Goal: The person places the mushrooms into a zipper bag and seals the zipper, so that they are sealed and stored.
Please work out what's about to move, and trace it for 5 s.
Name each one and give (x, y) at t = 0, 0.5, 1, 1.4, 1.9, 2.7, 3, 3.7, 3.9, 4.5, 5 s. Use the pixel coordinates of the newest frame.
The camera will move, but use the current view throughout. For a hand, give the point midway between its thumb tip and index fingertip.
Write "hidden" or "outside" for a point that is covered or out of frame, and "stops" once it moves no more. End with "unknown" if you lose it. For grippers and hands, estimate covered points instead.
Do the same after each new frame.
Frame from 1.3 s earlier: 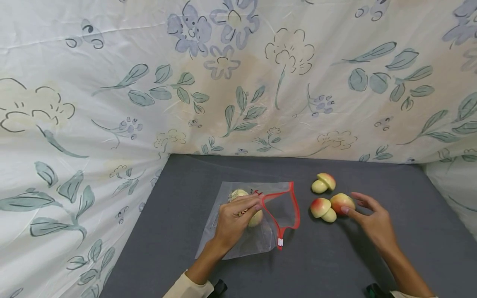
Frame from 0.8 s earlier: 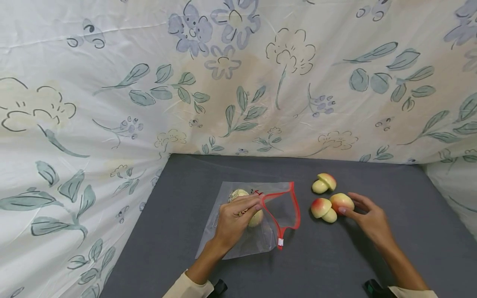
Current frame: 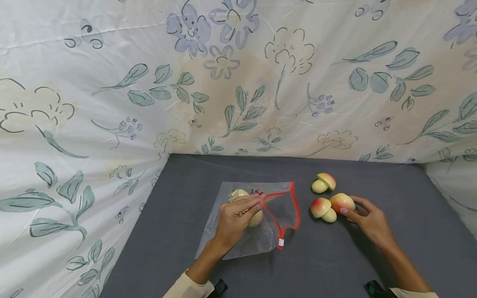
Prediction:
red and yellow toy mushroom: (342, 204) (345, 205) (348, 205) (345, 205) (332, 207) (312, 212) (306, 213) (296, 214) (279, 216) (267, 215) (267, 215)
right hand: (348, 204) (352, 207) (354, 206) (352, 206) (338, 209) (317, 215) (313, 216) (301, 217) (300, 217) (306, 216) (314, 214)

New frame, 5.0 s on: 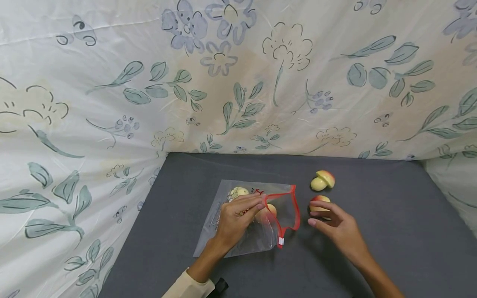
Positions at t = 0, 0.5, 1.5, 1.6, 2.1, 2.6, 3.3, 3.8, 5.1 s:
red and yellow toy mushroom: (321, 206) (321, 206) (321, 207) (321, 207) (321, 207) (322, 208) (321, 210) (318, 210) (295, 212)
right hand: (313, 212) (323, 207) (326, 204) (325, 204) (323, 204) (324, 206) (324, 208) (321, 208) (302, 212)

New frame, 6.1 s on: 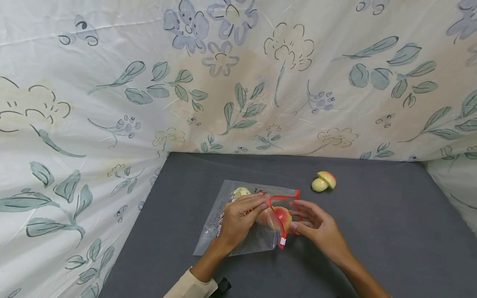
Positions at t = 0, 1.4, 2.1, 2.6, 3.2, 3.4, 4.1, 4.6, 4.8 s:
red and yellow toy mushroom: (324, 181) (324, 181) (324, 181) (324, 181) (324, 181) (323, 182) (323, 194) (321, 202) (320, 206)
right hand: (294, 213) (319, 204) (336, 188) (335, 182) (332, 179) (331, 181) (331, 192) (329, 199) (328, 203)

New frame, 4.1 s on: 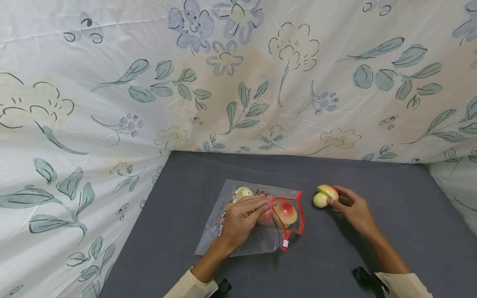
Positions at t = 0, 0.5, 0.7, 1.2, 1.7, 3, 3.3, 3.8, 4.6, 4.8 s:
clear zipper bag with red zip: (252, 219) (252, 219) (253, 219) (253, 219) hidden (252, 219) (251, 219) (251, 217) (248, 206) (250, 206)
red and yellow toy mushroom: (286, 215) (286, 215) (286, 215) (286, 215) (286, 215) (286, 215) (286, 215) (256, 226) hidden hidden
red and yellow toy mushroom: (326, 195) (324, 203) (323, 207) (315, 213) (301, 215) (286, 215) (285, 218) (288, 218) (267, 199) (269, 198)
right hand: (333, 193) (331, 200) (330, 204) (323, 212) (309, 214) (296, 219) (297, 220) (310, 220) (325, 219) (325, 218)

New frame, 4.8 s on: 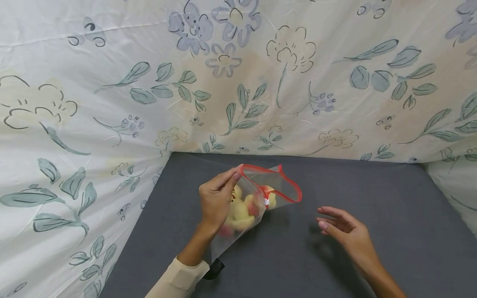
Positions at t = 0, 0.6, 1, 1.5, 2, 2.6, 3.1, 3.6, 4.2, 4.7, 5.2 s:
clear zipper bag with red zip: (249, 204) (258, 214) (263, 216) (269, 223) (268, 224) stops
red and yellow toy mushroom: (268, 197) (273, 207) (279, 209) hidden hidden hidden hidden hidden hidden hidden hidden
left hand: (242, 173) (272, 193) (285, 203) (293, 224) (302, 264) (303, 267) (302, 262) (305, 260) (306, 264) (313, 263) (307, 265)
right hand: (323, 217) (325, 221) (326, 226) (327, 234) (327, 245) (324, 256) (322, 252) (322, 245) (319, 242) (318, 245) (317, 240)

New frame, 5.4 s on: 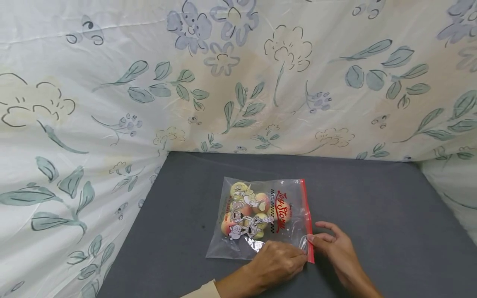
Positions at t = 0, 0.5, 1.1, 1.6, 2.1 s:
right hand: (314, 230) (311, 214) (310, 195) (309, 186) (312, 181)

